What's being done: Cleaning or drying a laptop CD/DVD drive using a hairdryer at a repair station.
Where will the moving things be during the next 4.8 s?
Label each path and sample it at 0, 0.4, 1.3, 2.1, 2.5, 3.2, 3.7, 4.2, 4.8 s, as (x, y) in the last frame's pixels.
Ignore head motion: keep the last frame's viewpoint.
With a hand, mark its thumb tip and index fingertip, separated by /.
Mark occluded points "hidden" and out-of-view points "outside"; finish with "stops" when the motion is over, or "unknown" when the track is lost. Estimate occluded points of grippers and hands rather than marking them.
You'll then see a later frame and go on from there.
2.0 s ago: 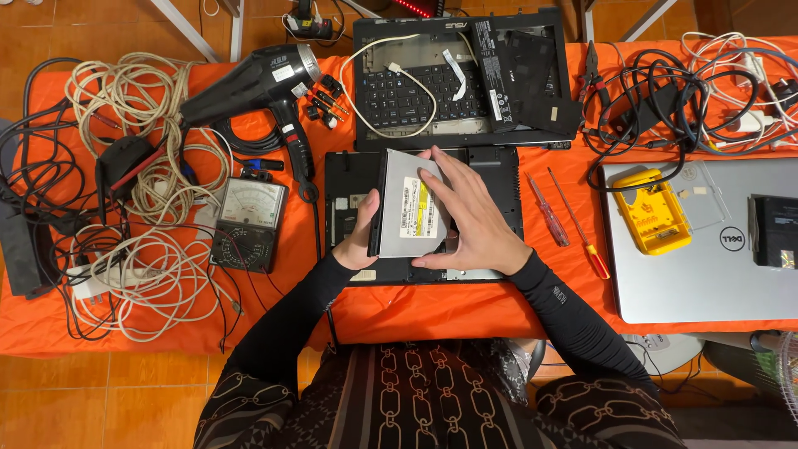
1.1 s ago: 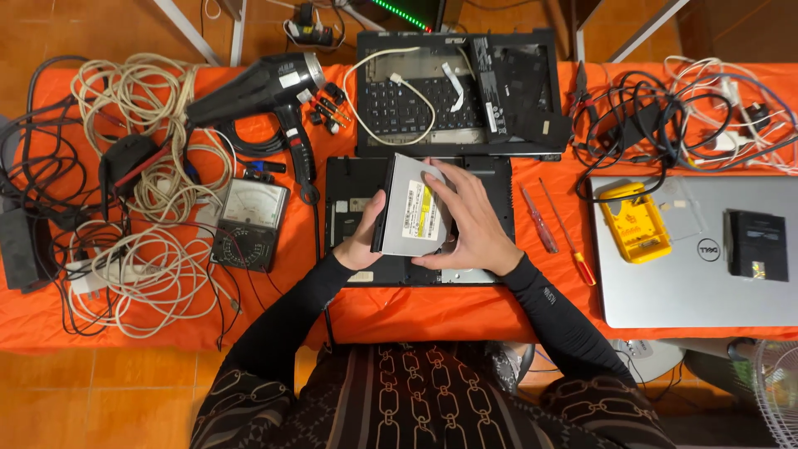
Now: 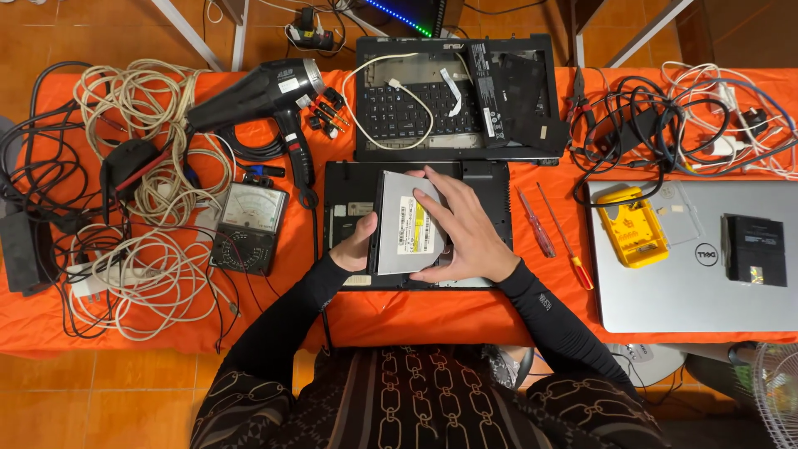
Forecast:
left hand: (367, 215)/(414, 203) (369, 210)/(416, 201) (369, 220)/(415, 163) (373, 219)/(415, 174) (375, 217)/(420, 182) (377, 214)/(419, 192) stops

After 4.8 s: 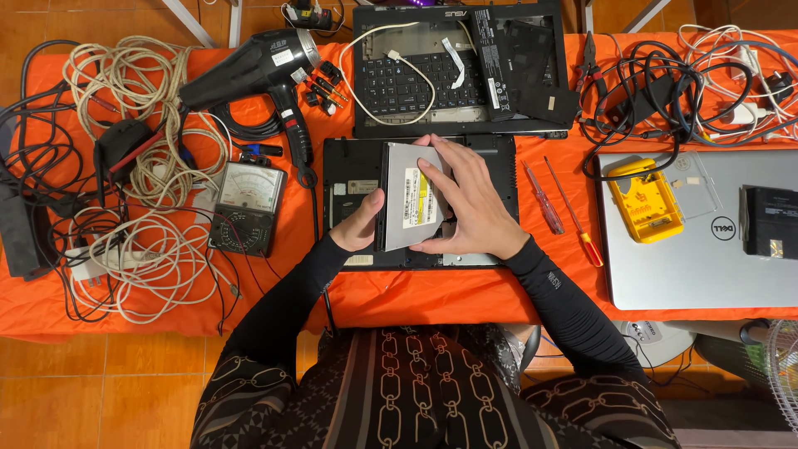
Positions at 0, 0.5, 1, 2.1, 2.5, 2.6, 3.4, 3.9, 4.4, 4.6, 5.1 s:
silver laptop DVD drive: (414, 197) (413, 196) (414, 195) (413, 196) (414, 195) (414, 195) (427, 181) (422, 185) (405, 170) stops
left hand: (375, 190)/(419, 166) (375, 190)/(419, 163) (375, 189)/(419, 166) (374, 190)/(417, 169) (374, 191)/(417, 168) (374, 191)/(417, 166) (373, 218)/(416, 153) (422, 255)/(406, 137) (401, 217)/(401, 149) (396, 215)/(405, 165) (394, 212)/(405, 159)
right hand: (411, 248)/(420, 161) (411, 247)/(420, 160) (411, 247)/(420, 160) (410, 246)/(419, 160) (410, 246)/(420, 160) (411, 246)/(420, 161) (419, 242)/(436, 147) (421, 247)/(430, 151) (417, 244)/(425, 151) (414, 235)/(421, 156) (417, 238)/(421, 157)

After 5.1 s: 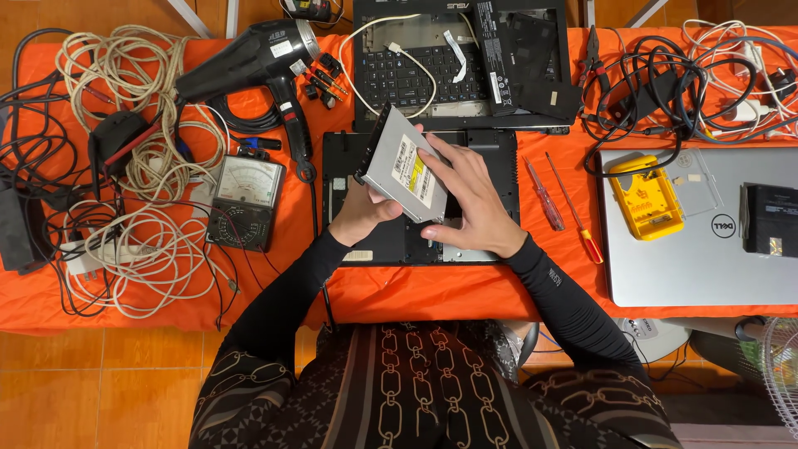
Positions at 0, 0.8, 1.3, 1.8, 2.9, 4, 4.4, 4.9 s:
left hand: (395, 209)/(407, 155) (417, 225)/(403, 126) (419, 229)/(403, 127) (419, 237)/(403, 126) stops

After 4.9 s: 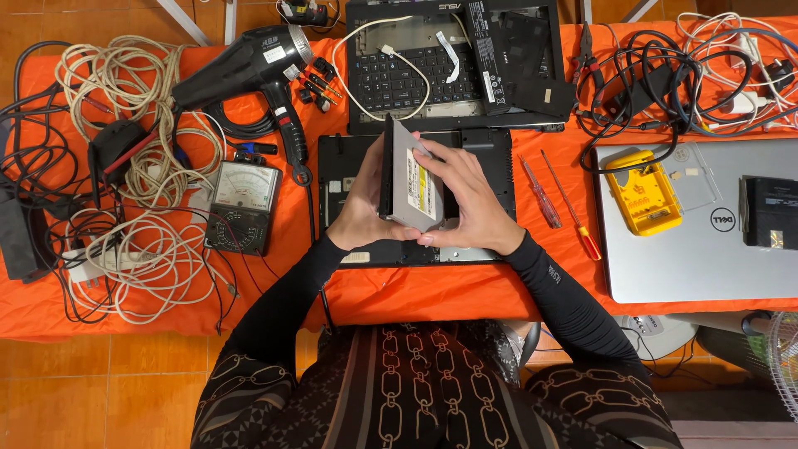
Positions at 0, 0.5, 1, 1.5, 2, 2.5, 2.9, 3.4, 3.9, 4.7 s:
silver laptop DVD drive: (414, 177) (416, 177) (422, 173) (418, 160) (416, 157) (415, 155) (420, 158) (436, 150) (439, 152) (447, 146)
left hand: (417, 241)/(394, 131) (417, 241)/(394, 131) (381, 227)/(403, 142) (380, 160)/(403, 162) (389, 169)/(404, 149) (382, 165)/(400, 145) (393, 171)/(407, 148) (449, 170)/(422, 101) (430, 186)/(412, 136) (405, 176)/(367, 109)
right hand: (419, 242)/(418, 154) (418, 240)/(418, 153) (420, 233)/(428, 149) (414, 213)/(429, 135) (412, 211)/(427, 135) (413, 212)/(427, 135) (414, 209)/(431, 129) (428, 203)/(450, 119) (428, 208)/(452, 123) (427, 204)/(460, 124)

